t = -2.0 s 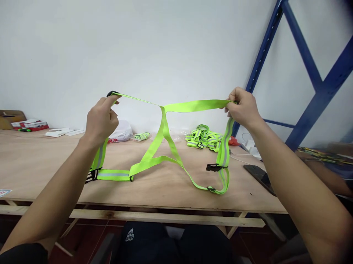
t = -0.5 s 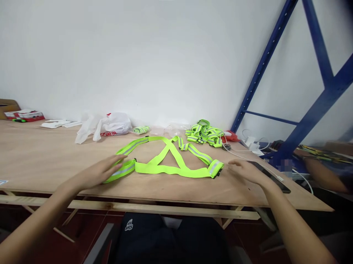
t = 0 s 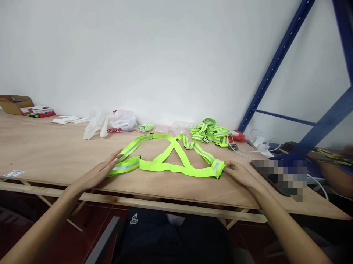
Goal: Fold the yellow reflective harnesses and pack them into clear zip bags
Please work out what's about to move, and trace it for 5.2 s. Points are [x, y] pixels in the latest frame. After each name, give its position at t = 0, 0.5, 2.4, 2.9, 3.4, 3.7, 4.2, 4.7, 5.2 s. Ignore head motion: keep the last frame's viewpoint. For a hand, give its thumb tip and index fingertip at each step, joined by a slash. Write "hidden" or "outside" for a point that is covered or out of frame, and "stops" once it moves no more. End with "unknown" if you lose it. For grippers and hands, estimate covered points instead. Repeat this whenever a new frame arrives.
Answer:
yellow reflective harness with black buckle: [174, 147] [174, 146] [171, 150] [172, 150] [167, 153] [169, 152] [168, 153] [172, 151] [171, 151]
right hand: [220, 167]/[222, 168] [219, 167]/[222, 168] [246, 169]/[239, 163] [240, 169]/[230, 155] [220, 183]/[214, 172] [220, 185]/[214, 175] [232, 165]/[230, 162] [232, 179]/[234, 184] [232, 179]/[230, 173]

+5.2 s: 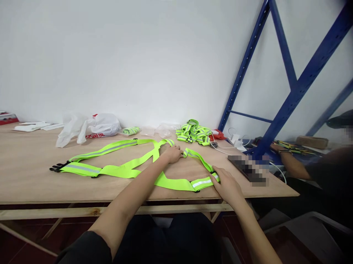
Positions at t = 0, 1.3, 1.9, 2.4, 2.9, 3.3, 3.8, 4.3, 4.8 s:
left hand: [184, 155]/[182, 155] [171, 146]/[170, 142] [158, 133]/[159, 131] [187, 151]/[189, 146] [193, 163]/[192, 156] [188, 157]/[183, 152] [186, 156]/[182, 149] [168, 152]/[166, 148] [169, 156]/[166, 153]
right hand: [212, 174]/[210, 168] [212, 174]/[211, 171] [212, 175]/[210, 169] [211, 175]/[209, 172] [212, 175]/[211, 176] [212, 174]/[215, 178] [211, 174]/[215, 174] [208, 166]/[213, 170] [178, 152]/[179, 147]

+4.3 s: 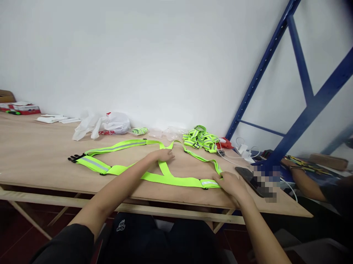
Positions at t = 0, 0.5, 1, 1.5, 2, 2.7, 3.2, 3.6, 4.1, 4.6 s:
left hand: [175, 155]/[173, 151] [176, 160]/[172, 156] [173, 157]/[168, 153] [174, 154]/[170, 149] [167, 150]/[169, 150] [168, 159]/[166, 155] [169, 165]/[168, 154] [172, 165]/[169, 155] [172, 170]/[170, 154] unknown
right hand: [214, 174]/[218, 178] [184, 157]/[185, 151] [187, 156]/[190, 152] [186, 156]/[187, 151] [186, 155]/[186, 150] [188, 155]/[186, 152] [188, 155]/[186, 153] stops

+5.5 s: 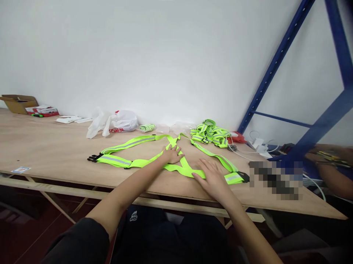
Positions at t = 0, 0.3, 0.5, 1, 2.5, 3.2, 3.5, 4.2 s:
left hand: [185, 154]/[182, 148] [184, 152]/[182, 147] [183, 151]/[182, 144] [158, 171]/[156, 159] [101, 154]/[92, 156] [96, 158]/[88, 161] unknown
right hand: [194, 173]/[194, 162] [207, 180]/[208, 168] [206, 183]/[207, 169] [211, 183]/[211, 170] [245, 178]/[248, 175] [244, 176]/[258, 181] [245, 175]/[251, 174] [191, 166]/[190, 168]

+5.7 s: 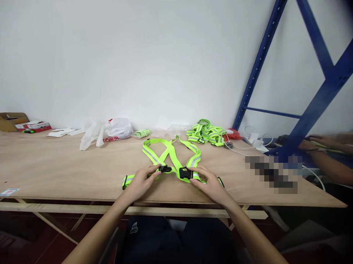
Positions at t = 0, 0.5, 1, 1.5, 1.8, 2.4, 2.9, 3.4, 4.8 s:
left hand: [161, 172]/[164, 165] [166, 173]/[169, 164] [168, 175]/[172, 166] [168, 176]/[172, 167] [169, 177]/[172, 168] [172, 183]/[174, 172] [175, 187]/[176, 175] stops
right hand: [191, 178]/[187, 169] [192, 178]/[188, 168] [192, 178]/[188, 169] [193, 178]/[188, 169] [192, 177]/[188, 169] [189, 183]/[186, 174] [187, 186]/[184, 177] stops

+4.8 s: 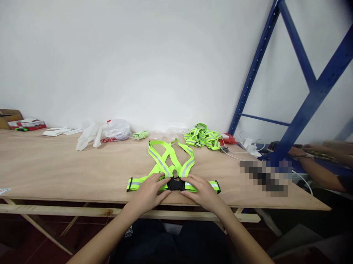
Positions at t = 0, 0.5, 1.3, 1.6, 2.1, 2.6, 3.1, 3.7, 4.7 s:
yellow reflective harness with black buckle: [170, 154] [171, 155] [172, 155] [172, 155] [172, 156] [171, 161] [172, 161] [168, 160] [169, 164]
left hand: [169, 191]/[172, 179] [141, 197]/[148, 183] [136, 180]/[138, 173] [141, 175]/[141, 167] [136, 167]/[137, 163] [130, 188]/[137, 179] [128, 189]/[134, 179] [154, 199]/[163, 178] [177, 223]/[183, 190]
right hand: [183, 192]/[180, 180] [213, 194]/[204, 179] [218, 180]/[214, 166] [220, 172]/[217, 160] [224, 171]/[220, 162] [224, 190]/[217, 184] [226, 186]/[218, 178] [214, 185]/[208, 178] [174, 155]/[171, 155]

